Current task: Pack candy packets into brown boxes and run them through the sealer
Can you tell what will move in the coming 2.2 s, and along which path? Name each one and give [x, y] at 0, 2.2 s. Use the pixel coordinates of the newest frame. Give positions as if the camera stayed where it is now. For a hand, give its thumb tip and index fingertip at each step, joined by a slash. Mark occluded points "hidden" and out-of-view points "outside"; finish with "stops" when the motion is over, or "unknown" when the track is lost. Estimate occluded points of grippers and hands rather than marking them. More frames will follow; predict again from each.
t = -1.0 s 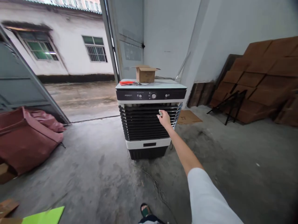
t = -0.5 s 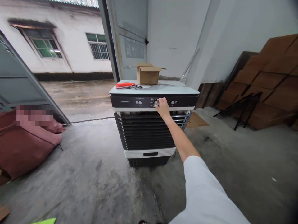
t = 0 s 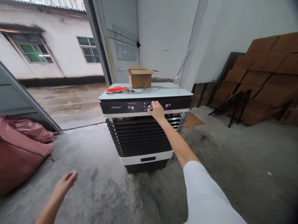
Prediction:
black and white air cooler: [147, 129] [148, 115]
left hand: [81, 169]/[78, 175] [100, 93]/[89, 95]
right hand: [149, 109]/[151, 106] [196, 88]/[194, 90]

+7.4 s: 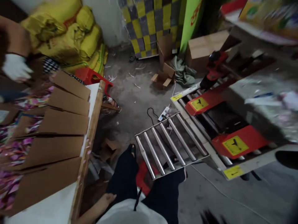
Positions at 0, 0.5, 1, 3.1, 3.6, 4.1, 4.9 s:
brown cardboard box of candy packets: [28, 187] [28, 187] [28, 187] [43, 184] [72, 190] [129, 201] [136, 178]
left hand: [121, 195]/[111, 202] [115, 179]/[108, 187] [115, 170]/[113, 178] unknown

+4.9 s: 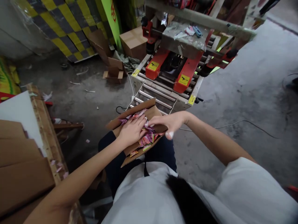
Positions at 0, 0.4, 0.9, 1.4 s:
brown cardboard box of candy packets: [139, 132] [138, 127] [152, 119] [156, 112]
left hand: [146, 129]/[147, 119] [145, 123]/[147, 112] [160, 118]/[162, 108] unknown
right hand: [160, 141]/[149, 128] [152, 125]/[152, 120] [160, 105]/[161, 93] [161, 106]/[161, 94]

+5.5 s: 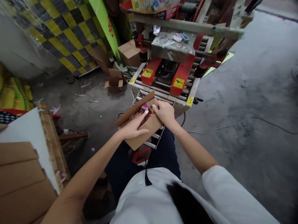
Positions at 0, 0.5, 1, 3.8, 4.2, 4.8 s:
brown cardboard box of candy packets: [141, 121] [151, 121] [152, 120] hidden hidden hidden
brown cardboard box of candy packets: [21, 202] [21, 202] hidden [126, 140] [147, 117] [142, 121]
left hand: [148, 127]/[148, 112] [155, 128]/[153, 116] unknown
right hand: [154, 105]/[156, 107] [156, 114]/[161, 102] [156, 114]/[159, 102] [149, 130]/[141, 111] [167, 108]/[165, 97] [150, 113]/[154, 112]

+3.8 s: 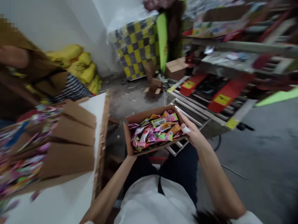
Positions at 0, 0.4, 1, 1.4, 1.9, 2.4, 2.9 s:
brown cardboard box of candy packets: [154, 131] [178, 120] [171, 123] [177, 122] [180, 123] [183, 127] [182, 128]
right hand: [181, 123]/[176, 109] [203, 114]/[204, 106] [183, 115]/[187, 117] [218, 92]/[216, 84] [184, 119]/[191, 109] [186, 117]/[191, 108] [190, 116]/[193, 105]

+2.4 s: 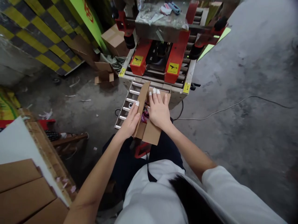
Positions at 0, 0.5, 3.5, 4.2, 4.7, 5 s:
brown cardboard box of candy packets: [30, 217] [30, 217] hidden [140, 117] [139, 118] [136, 115]
left hand: [138, 114]/[138, 102] [150, 122]/[144, 108] unknown
right hand: [147, 106]/[149, 92] [150, 102]/[149, 88] outside [172, 115]/[169, 100] [163, 121]/[153, 113] [156, 117]/[150, 116]

